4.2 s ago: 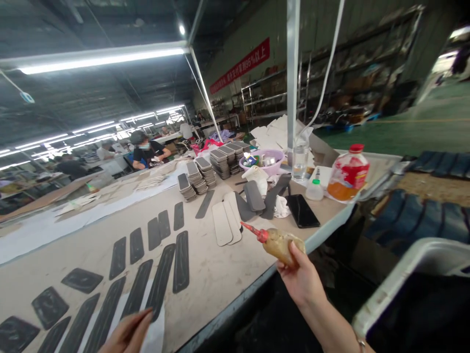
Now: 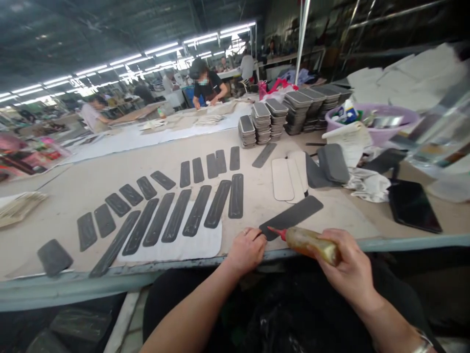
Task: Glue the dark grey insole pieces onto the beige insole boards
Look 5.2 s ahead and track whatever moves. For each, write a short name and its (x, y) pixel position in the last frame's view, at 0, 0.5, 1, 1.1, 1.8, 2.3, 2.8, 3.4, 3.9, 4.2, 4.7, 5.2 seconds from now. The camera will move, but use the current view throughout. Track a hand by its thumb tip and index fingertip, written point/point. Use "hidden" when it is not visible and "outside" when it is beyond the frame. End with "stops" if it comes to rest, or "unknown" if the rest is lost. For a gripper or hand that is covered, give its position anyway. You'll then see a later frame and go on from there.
glue squeeze bottle with red nozzle: (308, 243) (298, 243) (331, 229) (340, 227) (328, 235) (304, 247) (344, 238) (311, 246) (341, 243) (345, 232) (366, 220) (363, 218)
right hand: (314, 248)/(319, 239) (304, 248)/(306, 239) (337, 234)/(341, 226) (346, 231)/(350, 223) (329, 236)/(340, 229) (307, 249)/(312, 240) (346, 241)/(354, 233) (321, 249)/(324, 240) (341, 244)/(350, 236) (347, 236)/(358, 230) (366, 220)/(382, 215) (363, 215)/(378, 211)

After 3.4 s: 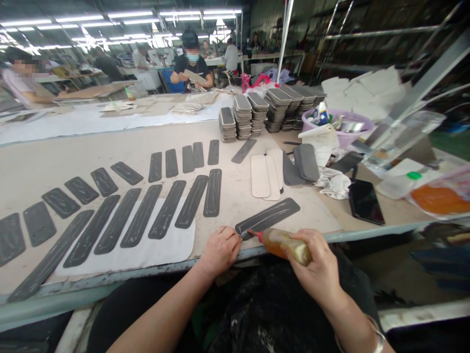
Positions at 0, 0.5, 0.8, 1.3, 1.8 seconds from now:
glue squeeze bottle with red nozzle: (284, 245) (311, 240) (315, 230) (333, 218) (330, 215)
right hand: (293, 247)/(296, 239) (311, 241)/(319, 234) (316, 233)/(326, 227) (333, 218)/(346, 212) (330, 213)/(343, 209)

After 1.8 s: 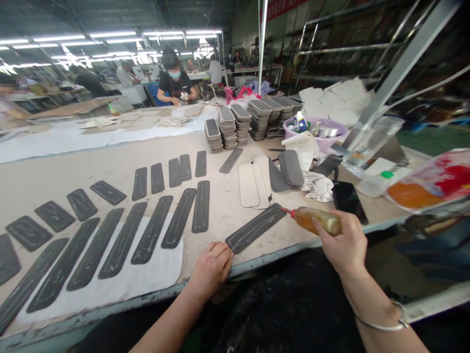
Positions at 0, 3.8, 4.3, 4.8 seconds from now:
glue squeeze bottle with red nozzle: (315, 221) hidden (310, 226) (346, 222)

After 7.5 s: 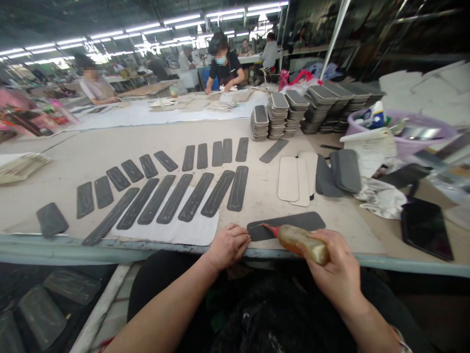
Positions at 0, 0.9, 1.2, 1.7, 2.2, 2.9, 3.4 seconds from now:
glue squeeze bottle with red nozzle: (301, 242) (327, 243) (291, 244) (312, 256) (350, 247) (322, 255) (317, 258)
right hand: (305, 246)/(310, 238) (327, 246)/(342, 237) (292, 247)/(301, 237) (315, 258)/(323, 249) (352, 251)/(365, 244) (324, 256)/(334, 248) (320, 262)/(326, 252)

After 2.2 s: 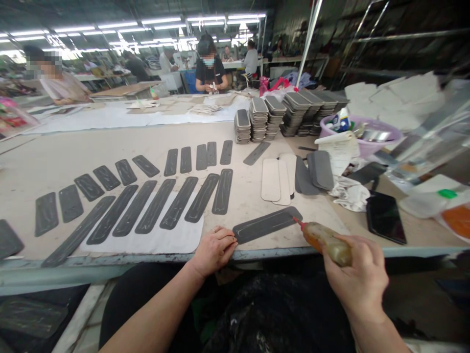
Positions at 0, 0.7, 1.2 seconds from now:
glue squeeze bottle with red nozzle: (325, 241) (301, 251) (296, 255)
right hand: (326, 244)/(336, 237) (302, 252)/(311, 243) (299, 258)/(304, 248)

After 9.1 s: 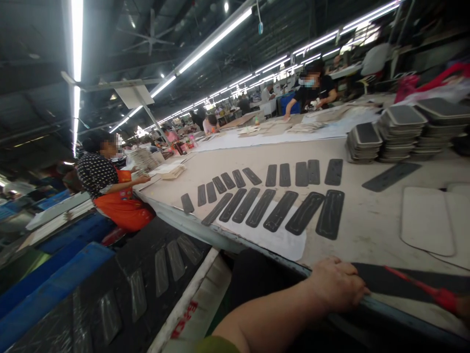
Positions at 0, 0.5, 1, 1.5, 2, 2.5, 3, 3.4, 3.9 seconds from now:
long dark grey insole piece: (408, 282) (435, 282) (435, 280) stops
left hand: (372, 295)/(362, 289) (369, 292)/(362, 291) (360, 283)/(363, 290) (359, 283)/(365, 290) (361, 282)/(365, 290) (363, 282)/(366, 288) (364, 283)/(367, 289) (361, 283)/(364, 290) (369, 287)/(368, 288)

